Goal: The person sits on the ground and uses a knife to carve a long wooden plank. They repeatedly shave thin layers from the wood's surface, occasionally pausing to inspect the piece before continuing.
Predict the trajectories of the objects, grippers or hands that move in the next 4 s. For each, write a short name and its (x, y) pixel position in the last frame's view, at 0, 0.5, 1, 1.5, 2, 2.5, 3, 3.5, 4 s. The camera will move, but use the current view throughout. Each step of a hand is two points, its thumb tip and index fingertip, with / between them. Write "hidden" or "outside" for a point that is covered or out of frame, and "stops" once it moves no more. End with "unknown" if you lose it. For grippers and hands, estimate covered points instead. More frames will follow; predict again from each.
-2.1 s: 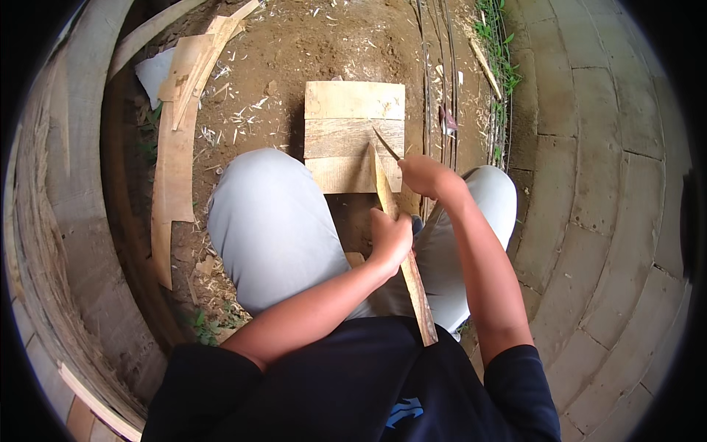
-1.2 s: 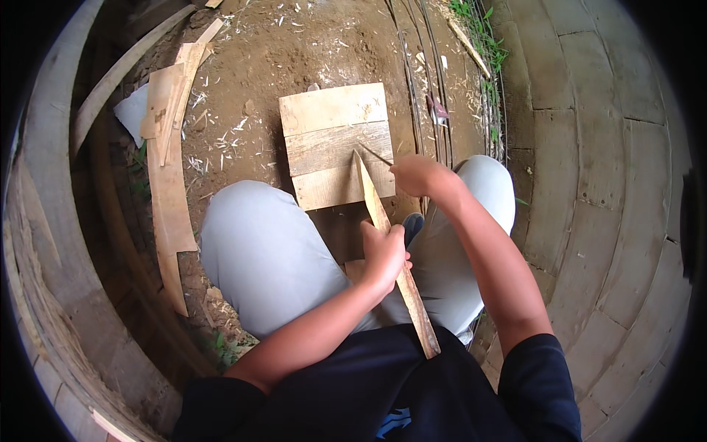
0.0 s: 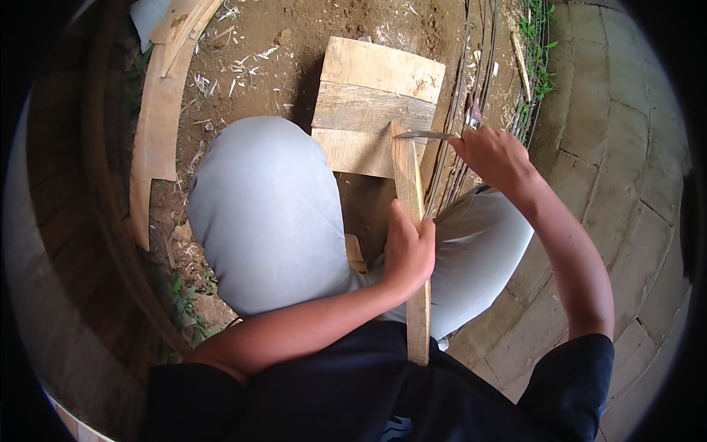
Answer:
curved knife with wooden handle: (444, 136) (423, 134) (417, 125) (438, 131) (443, 131) (433, 129) (440, 130) (436, 133) (429, 126)
right hand: (455, 140)/(479, 155) (431, 142)/(454, 148) (430, 131)/(449, 139) (448, 135)/(471, 143) (453, 132)/(477, 143) (435, 135)/(459, 148) (450, 133)/(477, 147) (442, 137)/(472, 153) (447, 132)/(460, 142)

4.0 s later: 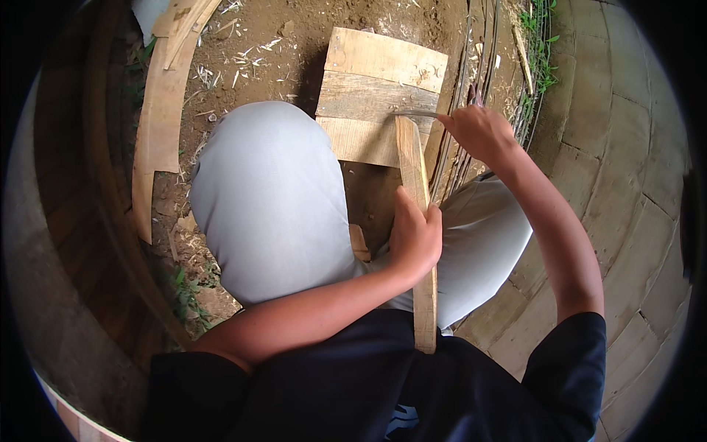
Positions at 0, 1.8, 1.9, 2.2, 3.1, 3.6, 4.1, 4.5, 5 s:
pointed wooden plank: (420, 199) (418, 199) (419, 198) (420, 198) (416, 254) (428, 239) (452, 224) (451, 234) (458, 241)
curved knife with wooden handle: (433, 115) (429, 113) (432, 113) (435, 115) (465, 99) (499, 85) (529, 87) (542, 97) (552, 110)
left hand: (433, 204)/(406, 189) (432, 202)/(411, 193) (432, 202)/(411, 193) (432, 202)/(409, 192) (426, 197)/(413, 202) (457, 202)/(443, 199) (477, 244)/(461, 219) (477, 252)/(460, 229) (478, 257)/(459, 234)
right hand: (451, 120)/(464, 131) (445, 120)/(456, 130) (449, 120)/(461, 129) (453, 121)/(462, 128) (472, 107)/(484, 123) (499, 93)/(487, 109) (509, 90)/(493, 92) (523, 101)/(507, 94) (535, 116)/(519, 112)

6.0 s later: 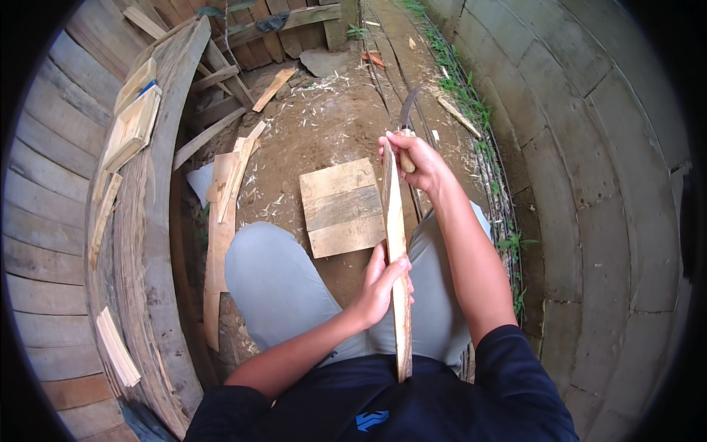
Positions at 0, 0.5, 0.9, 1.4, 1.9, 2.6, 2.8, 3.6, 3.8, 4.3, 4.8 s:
pointed wooden plank: (397, 252) (396, 253) (392, 255) (382, 252) (381, 252) (379, 252) (375, 246) (386, 308) stops
curved knife with wooden handle: (404, 126) (406, 123) (403, 125) (401, 122) (400, 120) (398, 124) (397, 128) (387, 239) (388, 245) (386, 249) (373, 234)
left hand: (402, 258)/(404, 241) (400, 261)/(407, 244) (396, 262)/(404, 244) (382, 263)/(397, 242) (379, 262)/(398, 241) (385, 258)/(389, 240) (379, 251)/(376, 243) (378, 273)/(372, 281) stops
right hand: (388, 136)/(384, 137) (392, 131)/(391, 132) (388, 131)/(386, 134) (380, 134)/(387, 136) (377, 136)/(390, 134) (370, 142)/(387, 139) (374, 146)/(391, 150) (392, 240)/(410, 247) (395, 251)/(415, 252) (392, 255)/(411, 264) (380, 245)/(392, 244)

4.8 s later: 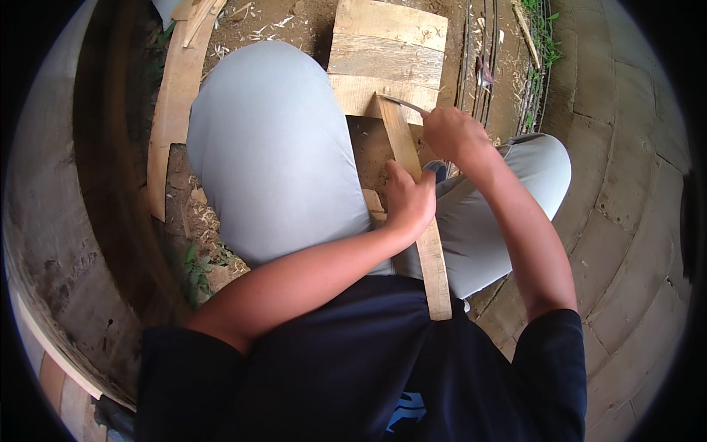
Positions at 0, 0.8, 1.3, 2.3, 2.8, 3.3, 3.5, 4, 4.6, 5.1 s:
curved knife with wooden handle: (421, 110) (448, 147) (437, 142) (446, 152) (440, 153) (438, 152) (438, 151) (439, 138) (440, 149) (432, 144)
right hand: (428, 130)/(439, 133) (461, 161)/(472, 176) (442, 158)/(449, 170) (457, 167)/(466, 183) (444, 165)/(450, 181) (442, 165)/(450, 180) (440, 162)/(448, 179) (446, 157)/(454, 160) (447, 164)/(459, 171) (436, 155)/(447, 170)

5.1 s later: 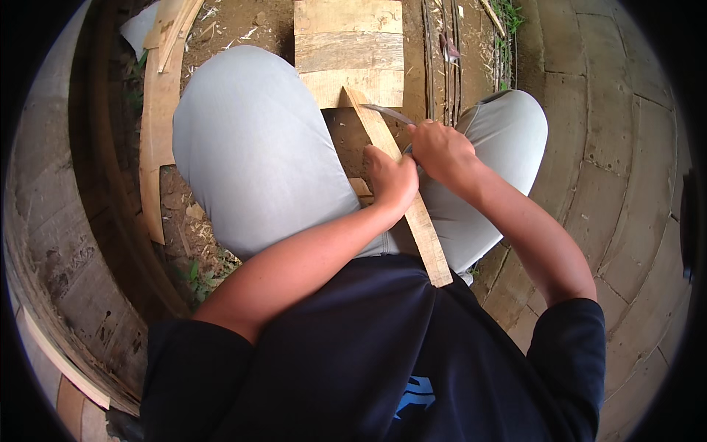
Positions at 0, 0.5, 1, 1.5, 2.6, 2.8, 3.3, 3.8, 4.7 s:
curved knife with wooden handle: (407, 122) (401, 116) (387, 99) (421, 115) (417, 117) (414, 118) (398, 101) (415, 113) (385, 111)
right hand: (412, 131)/(427, 145) (406, 125)/(420, 138) (391, 104)/(405, 115) (434, 124)/(443, 124) (429, 126)/(442, 128) (429, 131)/(437, 133) (404, 110)/(418, 117) (429, 120)/(441, 125) (398, 119)/(413, 129)

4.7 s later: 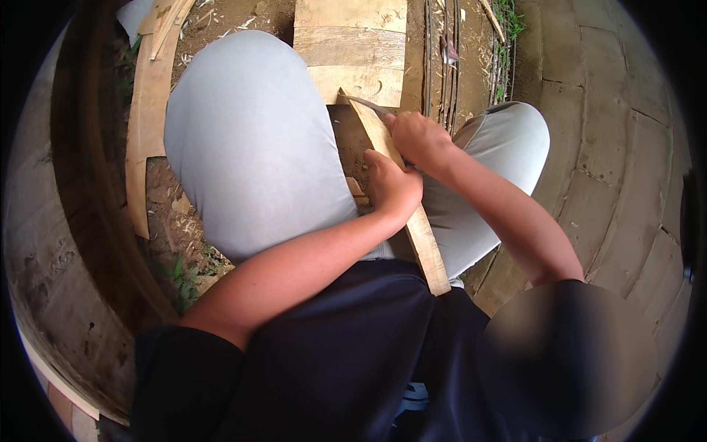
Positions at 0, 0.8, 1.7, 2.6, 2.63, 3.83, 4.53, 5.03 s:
curved knife with wooden handle: (383, 112) (402, 113) (408, 108) (409, 117) (408, 118) (392, 95) (395, 111) (385, 107)
right hand: (396, 121)/(410, 131) (411, 122)/(431, 131) (414, 114)/(439, 120) (425, 131)/(430, 123) (424, 132)/(430, 124) (398, 97)/(414, 105) (405, 125)/(423, 129) (393, 113)/(406, 123)

